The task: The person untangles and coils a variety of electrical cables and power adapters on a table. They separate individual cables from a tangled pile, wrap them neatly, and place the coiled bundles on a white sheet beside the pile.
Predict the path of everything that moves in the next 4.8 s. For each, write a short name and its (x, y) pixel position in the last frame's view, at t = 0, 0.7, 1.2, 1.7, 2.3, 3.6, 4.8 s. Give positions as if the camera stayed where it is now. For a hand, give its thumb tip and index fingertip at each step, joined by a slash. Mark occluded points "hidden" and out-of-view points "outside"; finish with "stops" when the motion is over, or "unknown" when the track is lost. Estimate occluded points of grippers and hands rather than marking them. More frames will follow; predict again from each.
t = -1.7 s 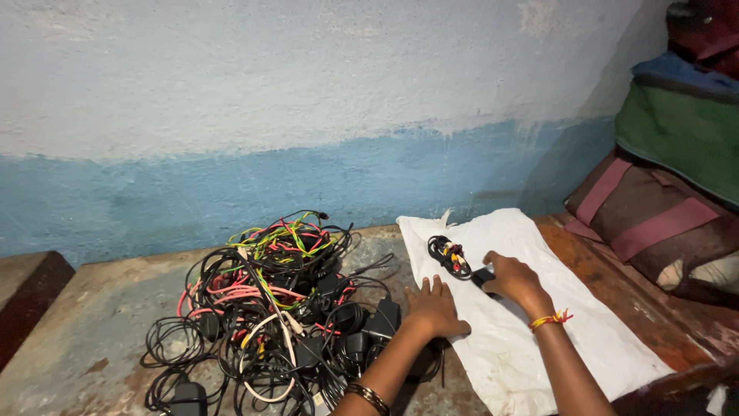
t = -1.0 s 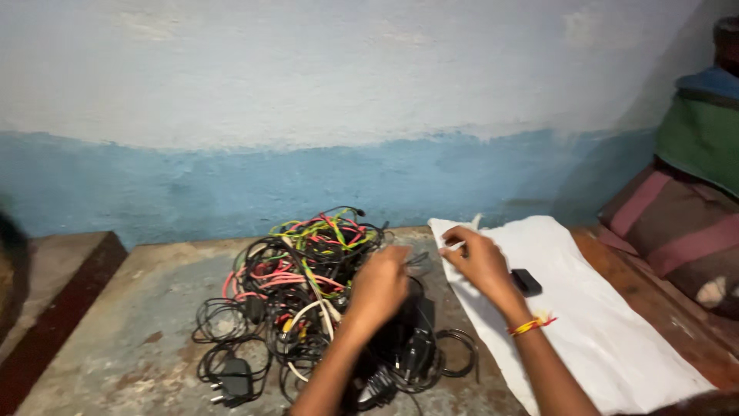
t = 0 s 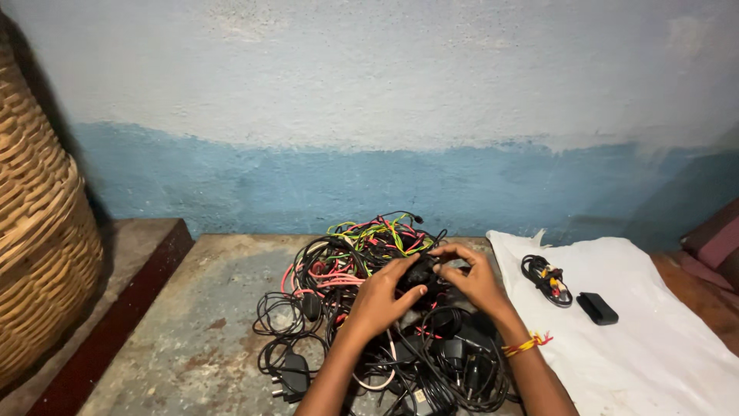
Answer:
black two-pin power adapter with cord: (417, 275) (409, 273) (405, 269) (412, 265) (412, 264) (466, 235) (391, 242)
left hand: (426, 290)/(416, 253) (412, 272)/(402, 248) (410, 271)/(398, 249) (407, 283)/(407, 269) (404, 267)/(408, 248) (334, 244)/(338, 228) (389, 255)/(381, 239)
right hand: (440, 270)/(437, 258) (438, 263)/(447, 260) (425, 284)/(431, 273) (445, 258)/(443, 261) (425, 276)/(428, 250) (477, 243)/(492, 216) (494, 238)/(485, 232)

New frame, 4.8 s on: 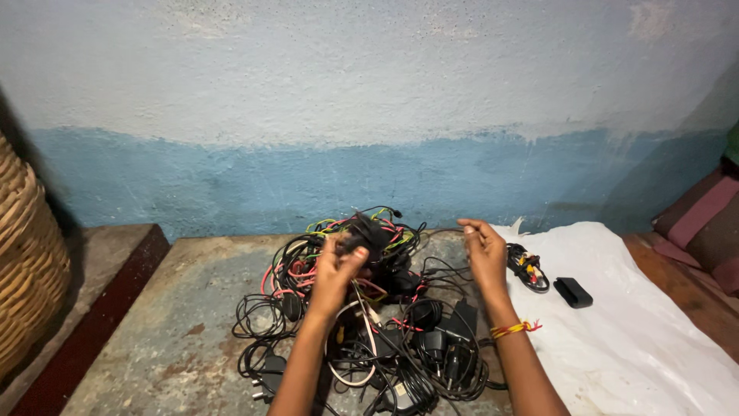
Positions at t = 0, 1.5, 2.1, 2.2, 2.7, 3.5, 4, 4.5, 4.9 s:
black two-pin power adapter with cord: (366, 237) (343, 236) (399, 274) (402, 272) (369, 250) (377, 250) (363, 254) (373, 261) (394, 280)
left hand: (361, 251)/(354, 235) (341, 238)/(326, 224) (398, 270)/(393, 231) (396, 273)/(389, 229) (366, 252)/(353, 227) (378, 260)/(368, 237) (363, 268)/(364, 239) (363, 278)/(381, 245) (395, 297)/(406, 259)
right hand: (467, 227)/(458, 222) (433, 252)/(432, 230) (437, 236)/(431, 237) (433, 241)/(428, 237) (397, 257)/(401, 254) (398, 260)/(401, 262) (377, 286)/(376, 275) (393, 268)/(397, 263) (417, 253)/(415, 249)

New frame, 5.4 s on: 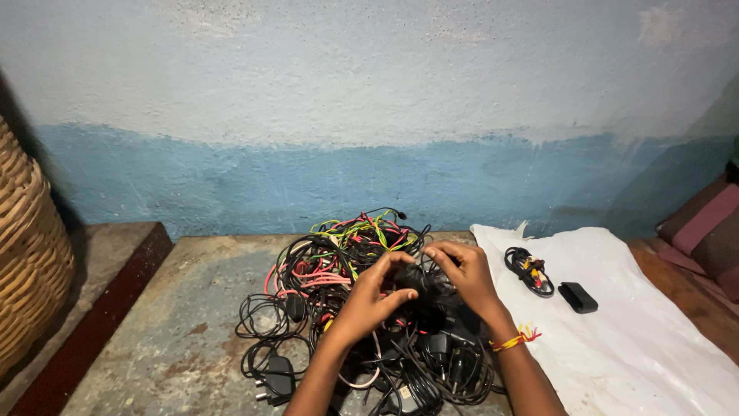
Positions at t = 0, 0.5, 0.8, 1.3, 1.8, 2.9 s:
black two-pin power adapter with cord: (406, 283) (396, 260) (365, 245) (357, 244) (396, 264) (364, 237)
left hand: (416, 296)/(415, 262) (399, 266)/(387, 240) (372, 252)/(351, 236) (362, 248)/(347, 224) (402, 270)/(397, 237) (350, 245)/(351, 232)
right hand: (431, 252)/(428, 246) (416, 272)/(412, 267) (385, 283)/(385, 277) (398, 267)/(409, 265) (425, 250)/(437, 247) (393, 278)/(403, 275)

